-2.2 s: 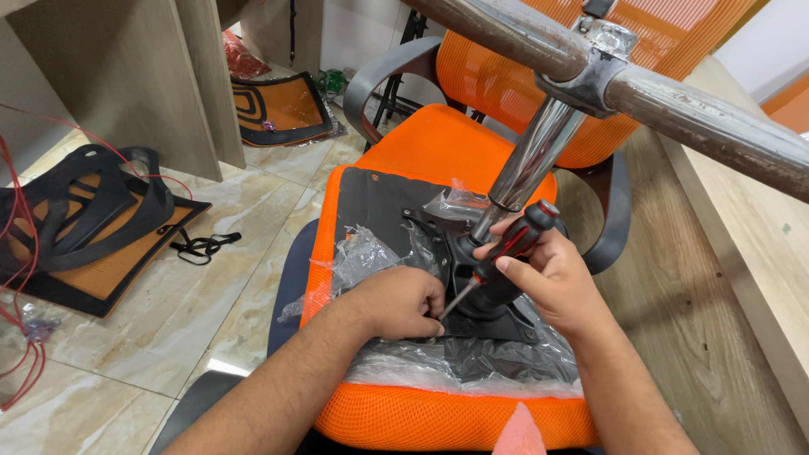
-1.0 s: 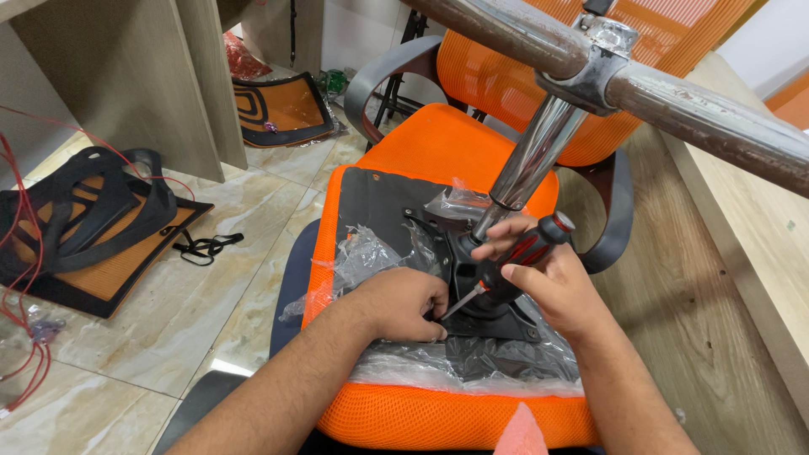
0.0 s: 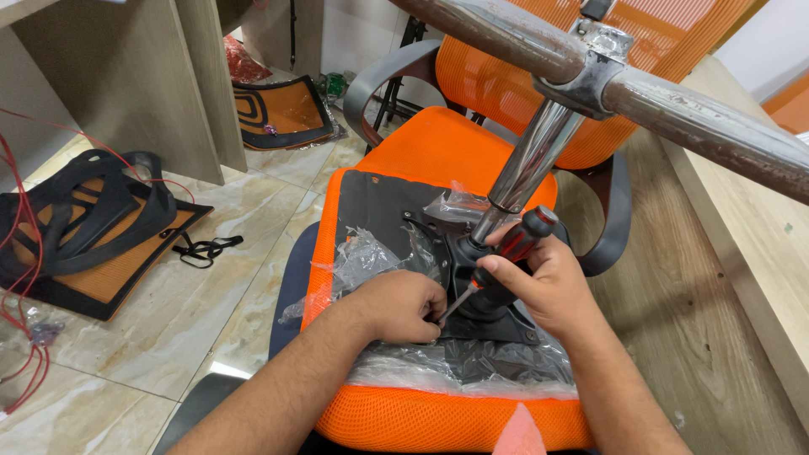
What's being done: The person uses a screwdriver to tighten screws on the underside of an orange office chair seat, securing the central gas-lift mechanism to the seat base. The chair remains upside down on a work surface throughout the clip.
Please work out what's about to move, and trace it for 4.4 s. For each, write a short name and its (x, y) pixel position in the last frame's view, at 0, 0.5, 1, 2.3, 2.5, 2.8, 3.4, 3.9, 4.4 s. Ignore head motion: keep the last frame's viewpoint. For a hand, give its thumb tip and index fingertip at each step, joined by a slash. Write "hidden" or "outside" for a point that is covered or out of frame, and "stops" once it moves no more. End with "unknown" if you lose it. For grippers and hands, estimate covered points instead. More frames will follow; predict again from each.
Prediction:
right hand: (489, 264)/(493, 244) (482, 264)/(493, 236) (494, 265)/(491, 245) (491, 269)/(493, 239) (481, 265)/(504, 238) (497, 265)/(506, 230) stops

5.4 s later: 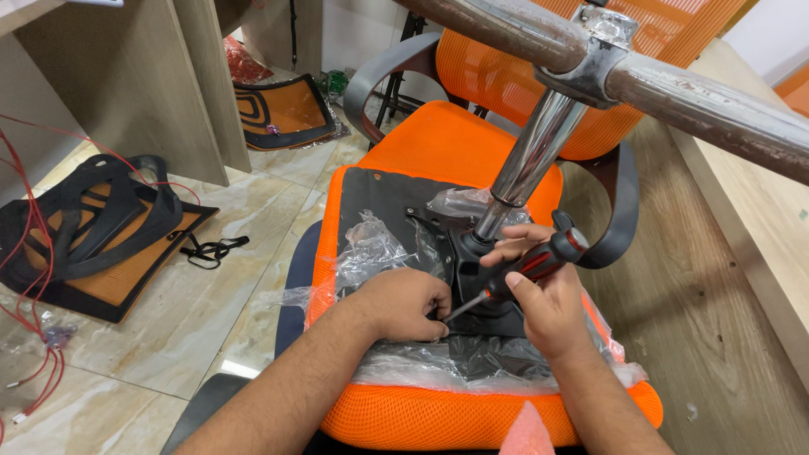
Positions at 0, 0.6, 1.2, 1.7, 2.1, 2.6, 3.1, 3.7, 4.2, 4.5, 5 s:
red and black screwdriver: (526, 267) (516, 254) (517, 260) (522, 269) (517, 265) (512, 257) (513, 255) (523, 268) (519, 261) (516, 260) (513, 258)
right hand: (509, 272)/(513, 236) (504, 266)/(516, 234) (503, 274)/(510, 236) (508, 266)/(519, 226) (505, 263)/(520, 225) (492, 267)/(514, 232) (495, 264)/(509, 234) (503, 264)/(520, 233) (503, 264)/(516, 236) (497, 265)/(515, 237) (498, 275)/(509, 239)

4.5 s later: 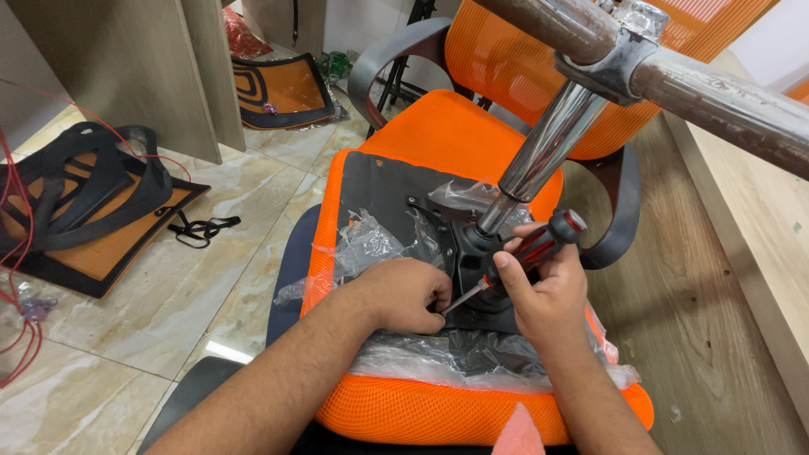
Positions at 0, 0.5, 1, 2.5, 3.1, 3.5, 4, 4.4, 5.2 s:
red and black screwdriver: (523, 254) (521, 252) (528, 261) (522, 252) (517, 252) (512, 247) (520, 251) (561, 252) (542, 252)
right hand: (503, 259)/(523, 231) (504, 269)/(517, 232) (514, 273)/(530, 227) (516, 269)/(523, 230) (508, 260)/(509, 236) (498, 257)/(501, 241) (505, 264)/(509, 236) (561, 249)/(564, 231) (525, 253)/(535, 238)

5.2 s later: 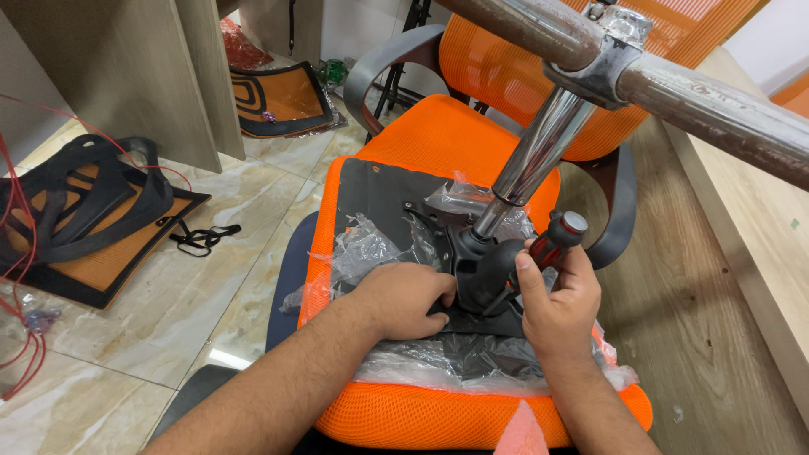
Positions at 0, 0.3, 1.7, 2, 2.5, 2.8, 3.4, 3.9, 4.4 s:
red and black screwdriver: (538, 257) (537, 255) (600, 313) (605, 322) (606, 313) (608, 310) (608, 318) (606, 311) (601, 312)
left hand: (440, 323)/(441, 306) (443, 323)/(447, 306) (479, 322)/(484, 325) (474, 322)/(483, 323) (480, 328)/(486, 330) (493, 341)/(484, 333) (491, 342)/(483, 331) (490, 345)/(487, 332) (476, 321)/(483, 322)
right hand: (521, 257)/(531, 243) (509, 259)/(529, 247) (601, 313)/(618, 285) (593, 312)/(613, 302) (603, 317)/(621, 290) (610, 296)/(614, 290) (602, 297)/(605, 299) (592, 302)/(599, 292) (587, 312)/(596, 299)

